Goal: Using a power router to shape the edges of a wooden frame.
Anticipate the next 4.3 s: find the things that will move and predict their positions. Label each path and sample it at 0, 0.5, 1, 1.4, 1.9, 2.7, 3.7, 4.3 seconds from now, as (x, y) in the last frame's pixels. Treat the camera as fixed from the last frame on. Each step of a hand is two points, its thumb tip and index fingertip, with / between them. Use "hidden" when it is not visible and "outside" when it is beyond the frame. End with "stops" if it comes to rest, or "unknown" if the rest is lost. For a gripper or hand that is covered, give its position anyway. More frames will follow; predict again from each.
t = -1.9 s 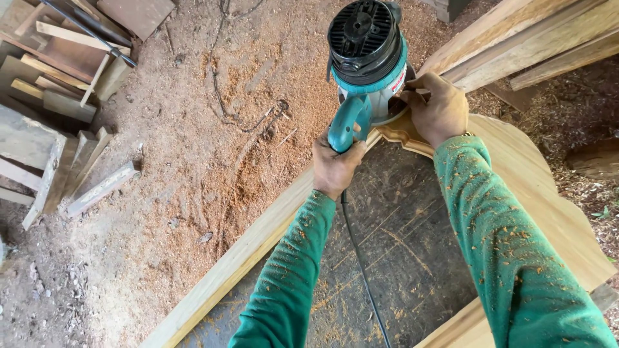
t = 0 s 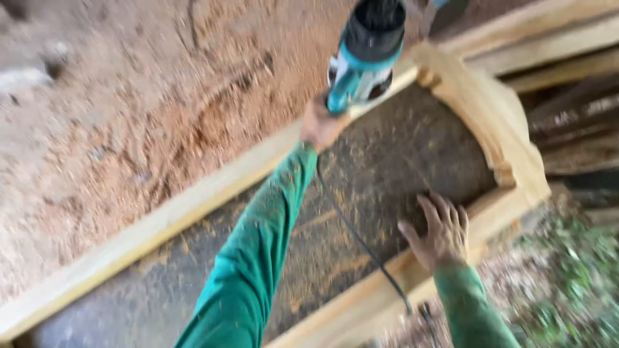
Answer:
teal and black power router: (364, 56) (366, 33) (355, 35) (342, 84) (340, 91) (337, 81) (320, 68) (314, 74)
left hand: (328, 86)/(339, 82) (346, 102)/(348, 87) (339, 103)/(340, 93) (339, 105)/(339, 93) (337, 112)/(338, 99) (327, 118)/(327, 106) (306, 131)/(310, 112) (297, 135)/(302, 117)
right hand: (404, 222)/(422, 194) (389, 228)/(411, 199) (393, 218)/(412, 191) (401, 210)/(420, 185) (412, 210)/(428, 185) (419, 202)/(436, 180) (427, 199)/(445, 175) (434, 193)/(450, 170)

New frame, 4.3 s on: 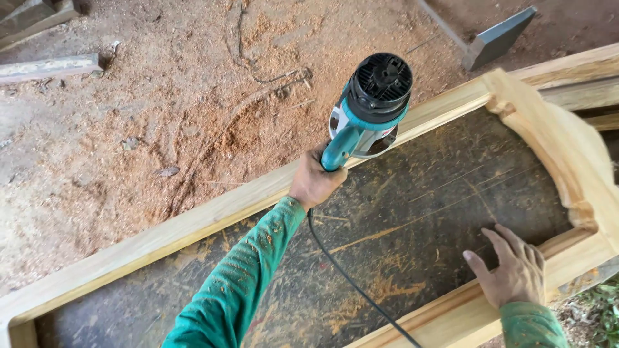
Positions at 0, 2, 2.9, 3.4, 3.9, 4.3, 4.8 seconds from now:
teal and black power router: (369, 110) (335, 153) (273, 159) (305, 128) (401, 80) (455, 46) (464, 47)
left hand: (339, 169)/(347, 151) (307, 209)/(312, 189) (241, 229)/(242, 219) (273, 201)/(279, 184) (369, 141)/(376, 125) (418, 112)/(429, 86) (437, 104)/(442, 88)
right hand: (469, 251)/(487, 228) outside unknown

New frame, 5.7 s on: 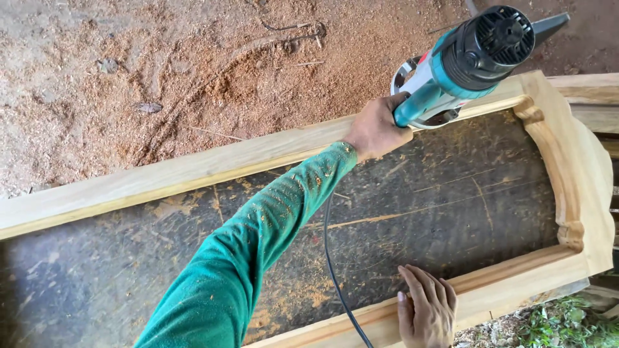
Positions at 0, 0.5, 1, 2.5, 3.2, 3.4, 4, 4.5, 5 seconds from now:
teal and black power router: (462, 70) (392, 89) (355, 94) (312, 78) (308, 90) (300, 92) (290, 97) (280, 101) (273, 106)
left hand: (402, 133)/(417, 119) (338, 155)/(354, 134) (302, 155)/(314, 137) (291, 153)/(287, 144) (282, 159)/(277, 155) (270, 160)/(265, 154) (259, 162)/(253, 158) (250, 168)/(243, 164) (245, 170)/(237, 169)
right hand: (401, 295)/(403, 269) (394, 297)/(394, 270) (372, 235)/(385, 211) (334, 132)/(347, 85) (318, 137)/(329, 103) (311, 142)/(323, 108) (302, 147)/(312, 112) (297, 150)/(305, 113) (293, 156)/(297, 121)

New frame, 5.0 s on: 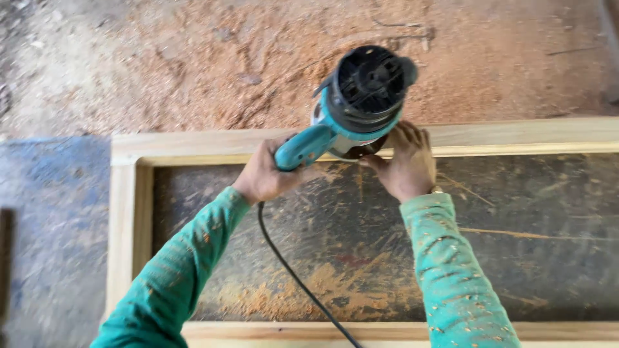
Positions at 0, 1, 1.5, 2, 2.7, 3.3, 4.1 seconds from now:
teal and black power router: (358, 106) (337, 115) (329, 123) (324, 126) (311, 127) (291, 129) (256, 131)
left hand: (311, 175)/(304, 172) (289, 185)/(281, 182) (279, 187)/(274, 183) (277, 190)/(269, 185) (266, 192)/(259, 189) (253, 198)/(254, 186) (223, 200)/(222, 188)
right hand: (360, 163)/(377, 125) (345, 168)/(360, 135) (339, 176)/(350, 145) (339, 178)/(347, 146) (332, 178)/(337, 144) (316, 176)/(324, 144) (289, 174)/(289, 137)

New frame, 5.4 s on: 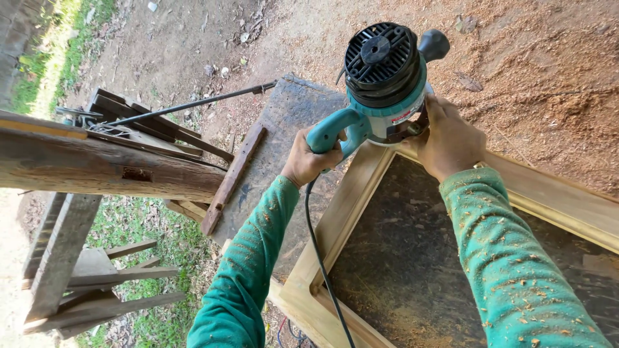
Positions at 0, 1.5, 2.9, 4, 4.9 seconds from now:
teal and black power router: (385, 89) (374, 89) (372, 90) (363, 109) (350, 122)
left hand: (341, 154)/(345, 143) (342, 159)/(344, 143) (340, 163)/(336, 159) (332, 182)/(332, 168) (321, 200)/(316, 195)
right hand: (405, 139)/(430, 97) (406, 132)/(421, 89) (399, 131)/(416, 96) (388, 153)/(402, 113) (383, 157)/(394, 129)

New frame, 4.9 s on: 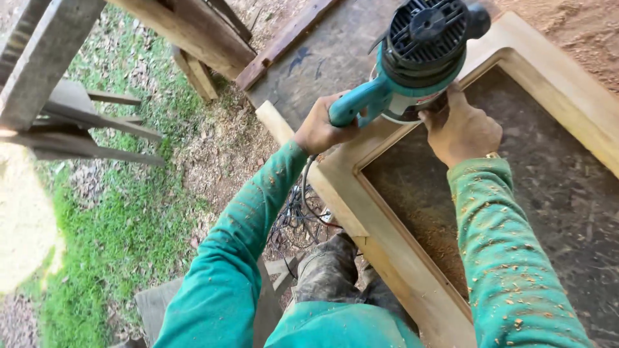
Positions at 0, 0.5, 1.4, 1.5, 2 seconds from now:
teal and black power router: (418, 63) (400, 91) (372, 96) (368, 98) (345, 106)
left hand: (358, 133)/(355, 126) (342, 147)/(346, 132) (317, 164)/(323, 149) (315, 165)/(321, 149) (301, 175)/(306, 160)
right hand: (425, 117)/(447, 92) (420, 125)/(441, 95) (395, 139)/(417, 107) (391, 139)/(414, 106) (371, 145)/(396, 107)

